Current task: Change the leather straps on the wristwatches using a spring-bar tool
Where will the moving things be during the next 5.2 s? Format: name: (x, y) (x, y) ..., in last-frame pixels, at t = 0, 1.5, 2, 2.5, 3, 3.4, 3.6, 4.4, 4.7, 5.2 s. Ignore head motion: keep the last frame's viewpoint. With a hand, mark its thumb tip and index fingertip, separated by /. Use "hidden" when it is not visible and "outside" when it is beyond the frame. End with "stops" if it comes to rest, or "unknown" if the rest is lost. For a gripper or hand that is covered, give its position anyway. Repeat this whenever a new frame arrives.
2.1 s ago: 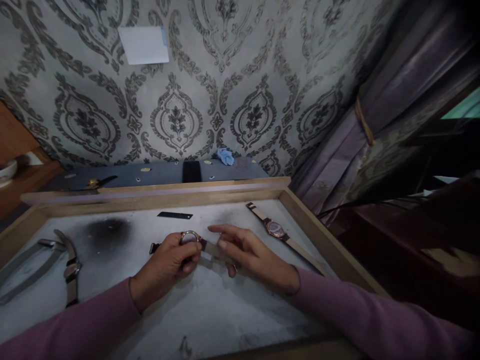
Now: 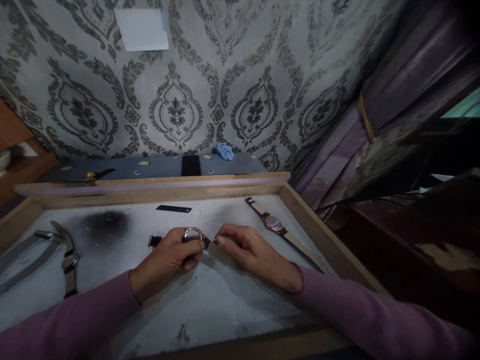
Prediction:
long leather strap half: (223, 254) (223, 255) (224, 255) (224, 256) (225, 255) (226, 254) (226, 255) (226, 244) (226, 243) (220, 246)
thin metal spring-bar tool: (215, 241) (211, 237) (210, 238) (210, 238) (211, 238) (212, 238) (212, 238) (220, 231) (220, 233) (228, 237)
left hand: (207, 245)/(196, 254) (208, 245)/(197, 253) (208, 245)/(196, 253) (207, 246)/(197, 253) (209, 244)/(197, 253) (209, 243)/(197, 252) (209, 244)/(197, 253) (208, 234)/(195, 239) (209, 236)/(196, 242) (211, 240)/(199, 246)
right hand: (216, 238)/(219, 252) (210, 236)/(217, 252) (210, 238)/(217, 250) (209, 238)/(217, 251) (210, 238)/(215, 249) (211, 236)/(218, 249) (211, 237)/(218, 248) (217, 227)/(216, 236) (219, 225)/(219, 235) (210, 250)/(222, 252)

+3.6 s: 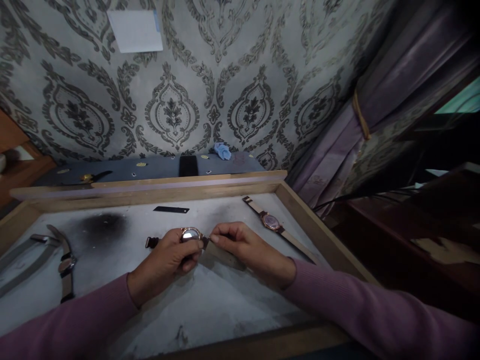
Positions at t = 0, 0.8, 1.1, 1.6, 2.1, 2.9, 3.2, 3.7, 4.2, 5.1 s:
long leather strap half: (223, 254) (223, 243) (223, 243) (217, 245) (214, 242) (215, 243) (216, 243) (215, 242) (214, 237) (214, 235)
thin metal spring-bar tool: (209, 238) (216, 231) (217, 232) (224, 236) (228, 234) (224, 233) (224, 233) (223, 232) (225, 227) (227, 228)
left hand: (206, 244)/(194, 253) (204, 234)/(192, 239) (205, 236)/(193, 242) (207, 240)/(196, 246) (205, 231)/(199, 239) (200, 235)/(207, 230) (200, 236)/(207, 232) (200, 235)/(207, 230) (199, 235)/(202, 234) (200, 241)/(201, 235)
right hand: (207, 237)/(215, 248) (214, 226)/(213, 236) (215, 224)/(216, 235) (206, 249)/(219, 251) (210, 245)/(226, 249) (212, 243)/(222, 249) (213, 242)/(223, 248) (213, 242)/(221, 248) (210, 237)/(222, 244) (209, 240)/(224, 245)

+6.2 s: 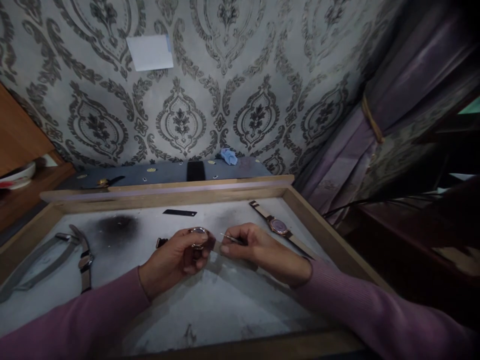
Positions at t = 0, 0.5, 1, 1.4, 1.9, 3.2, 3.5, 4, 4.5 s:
round metal watch case: (199, 236) (201, 243) (197, 235) (205, 239) (203, 241) (201, 247) stops
long leather strap half: (220, 248) (221, 254) (225, 240) (226, 240) (226, 241) (221, 254) stops
thin metal spring-bar tool: (230, 238) (231, 242) (234, 231) (237, 232) (235, 234) (228, 246) stops
left hand: (211, 236)/(212, 240) (209, 228)/(215, 243) (209, 239)/(202, 241) (211, 240)/(213, 251) (212, 244)/(205, 252) (210, 244)/(208, 254) stops
right hand: (216, 251)/(230, 254) (218, 254)/(231, 258) (223, 241)/(233, 247) (225, 241)/(234, 246) (225, 242)/(231, 248) (222, 255)/(226, 260) stops

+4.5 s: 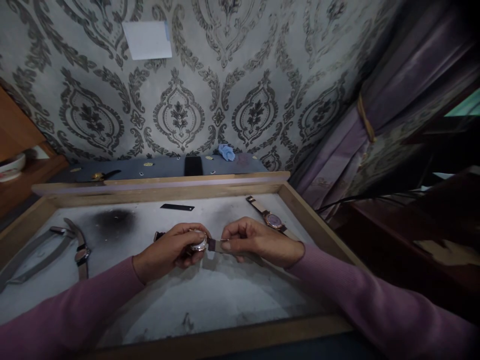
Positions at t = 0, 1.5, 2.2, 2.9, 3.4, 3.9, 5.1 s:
round metal watch case: (199, 241) (201, 232) (204, 236) (199, 236) (198, 243) (196, 237) (190, 216)
long leather strap half: (220, 247) (223, 240) (223, 240) (223, 243) (221, 248) (221, 247) (214, 259)
leather strap half with buckle: (159, 236) (158, 234) (157, 235) (158, 235) (158, 236) hidden (179, 252)
left hand: (207, 236)/(208, 245) (211, 239)/(207, 243) (209, 239)/(205, 247) (209, 240)/(206, 244) (207, 236)/(205, 251) (206, 240)/(200, 239) (203, 217)/(199, 227)
right hand: (219, 248)/(225, 252) (223, 242)/(228, 246) (224, 239)/(228, 245) (225, 244)/(230, 248) (223, 246)/(228, 250) (223, 248)/(228, 252) (209, 241)/(218, 244)

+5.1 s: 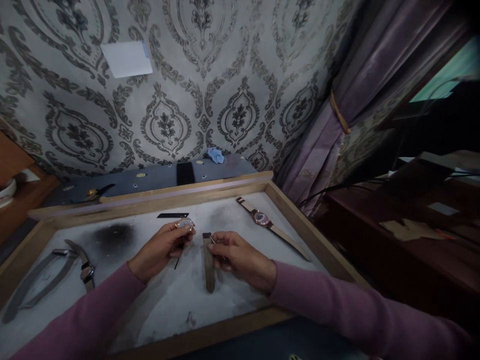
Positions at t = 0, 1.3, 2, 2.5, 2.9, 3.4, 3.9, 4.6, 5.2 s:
round metal watch case: (185, 226) (192, 232) (193, 237) (203, 223) (212, 216) (207, 225) stops
long leather strap half: (209, 262) (200, 251) (198, 251) (201, 247) (193, 238) (190, 233) stops
leather strap half with buckle: (178, 260) (178, 261) (188, 273) (185, 271) (182, 263) (180, 260) stops
thin metal spring-bar tool: (214, 240) (215, 237) (211, 227) (220, 216) (219, 219) (218, 224) (220, 223) stops
left hand: (197, 226)/(195, 234) (204, 234)/(205, 242) (202, 242)/(201, 249) (200, 254)/(197, 244) (201, 240)/(199, 244) (198, 234)/(192, 242) (197, 228)/(195, 224) (195, 227)/(194, 226) (194, 230)/(196, 228)
right hand: (204, 247)/(212, 248) (202, 239)/(212, 244) (192, 235)/(197, 239) (203, 221)/(208, 223) (210, 218)/(209, 215) (204, 226)/(205, 226) (205, 223)/(204, 228) (204, 225)/(209, 229) (205, 228)/(207, 229)

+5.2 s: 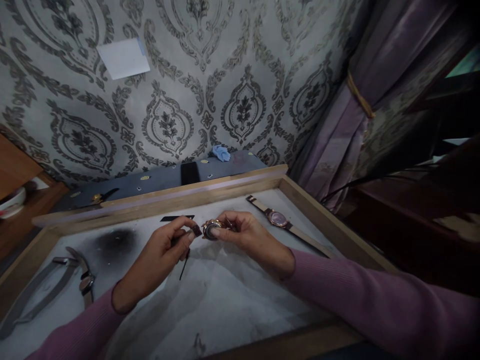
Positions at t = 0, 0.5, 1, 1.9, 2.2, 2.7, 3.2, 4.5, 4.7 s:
round metal watch case: (211, 230) (211, 230) (212, 230) (212, 232) (211, 233) (209, 237) (207, 239) (206, 251) (210, 253)
long leather strap half: (191, 234) (192, 233) (193, 233) (195, 237) (194, 237) (194, 239) (192, 243) (195, 251) (198, 253)
left hand: (197, 234)/(199, 231) (197, 235)/(200, 233) (198, 236)/(201, 234) (199, 238)/(204, 240) (201, 237)/(207, 241) (201, 238)/(203, 248) (200, 242)/(199, 252) (199, 251)/(201, 261) (200, 254)/(202, 263)
right hand: (209, 231)/(212, 233) (209, 232)/(213, 233) (207, 233)/(212, 234) (209, 234)/(217, 238) (209, 234)/(215, 238) (206, 236)/(213, 241) (204, 239)/(210, 244) (200, 255)/(212, 253) (205, 258)/(214, 259)

